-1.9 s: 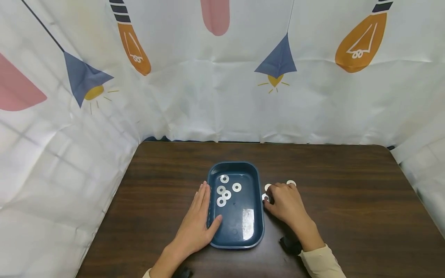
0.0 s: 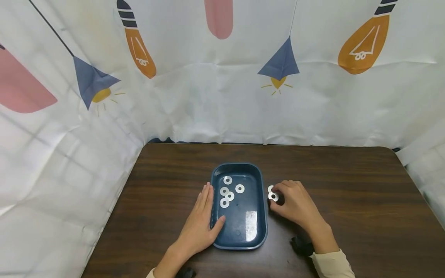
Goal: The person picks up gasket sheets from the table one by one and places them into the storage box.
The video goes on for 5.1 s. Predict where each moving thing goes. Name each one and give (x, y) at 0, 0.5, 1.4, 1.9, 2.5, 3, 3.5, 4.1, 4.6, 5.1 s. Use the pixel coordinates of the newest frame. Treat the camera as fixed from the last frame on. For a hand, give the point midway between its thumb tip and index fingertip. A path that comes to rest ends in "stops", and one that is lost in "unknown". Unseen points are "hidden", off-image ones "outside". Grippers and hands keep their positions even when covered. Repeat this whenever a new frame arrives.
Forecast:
silver metal gasket ring: (273, 197) (275, 195) (272, 193) (266, 192) (256, 188) (252, 181) (246, 180) (239, 180) (233, 179) (231, 179)
right hand: (264, 198) (265, 197) (262, 196) (257, 195) (245, 190) (241, 183) (236, 182) (228, 182) (222, 181) (219, 180)

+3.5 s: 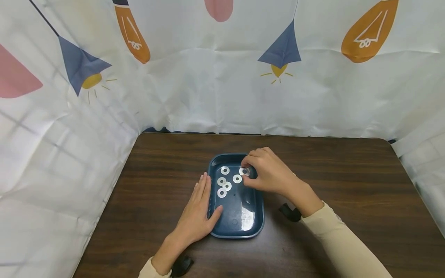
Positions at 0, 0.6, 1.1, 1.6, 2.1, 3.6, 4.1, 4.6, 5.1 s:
silver metal gasket ring: (244, 171) (237, 172) (231, 171) (229, 170) (229, 179) stops
right hand: (234, 174) (226, 173) (220, 173) (217, 172) (215, 171) (249, 169) (254, 173) (257, 175) (260, 180)

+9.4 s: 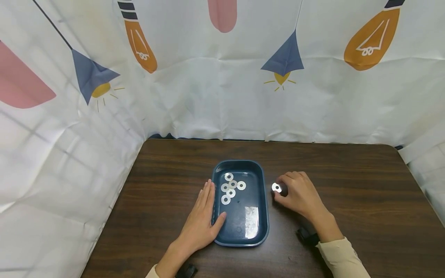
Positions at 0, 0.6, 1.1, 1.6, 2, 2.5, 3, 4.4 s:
silver metal gasket ring: (277, 188) (275, 187) (274, 185) (274, 184) (270, 185) (265, 186) (255, 189) (241, 196)
right hand: (269, 190) (266, 189) (266, 188) (266, 187) (262, 187) (256, 189) (246, 192) (230, 199)

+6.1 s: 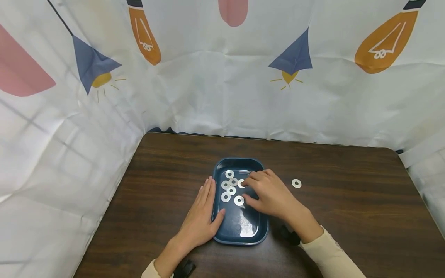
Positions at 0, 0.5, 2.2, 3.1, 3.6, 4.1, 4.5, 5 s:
right hand: (233, 193) (246, 192) (287, 184) unknown

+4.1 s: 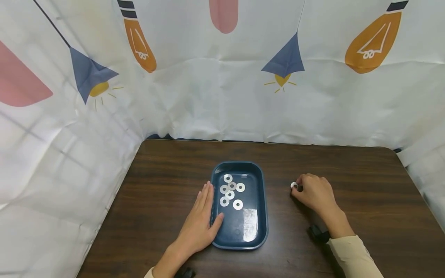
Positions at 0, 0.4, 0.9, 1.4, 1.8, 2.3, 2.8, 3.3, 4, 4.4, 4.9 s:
silver metal gasket ring: (294, 185) (294, 185) (295, 186) (295, 185) (293, 186) (291, 187) (288, 187) (284, 186) (276, 184) (272, 185) (267, 186)
right hand: (288, 190) (287, 189) (288, 190) (287, 188) (286, 190) (283, 190) (280, 190) (276, 189) (268, 187) (264, 188) (258, 188)

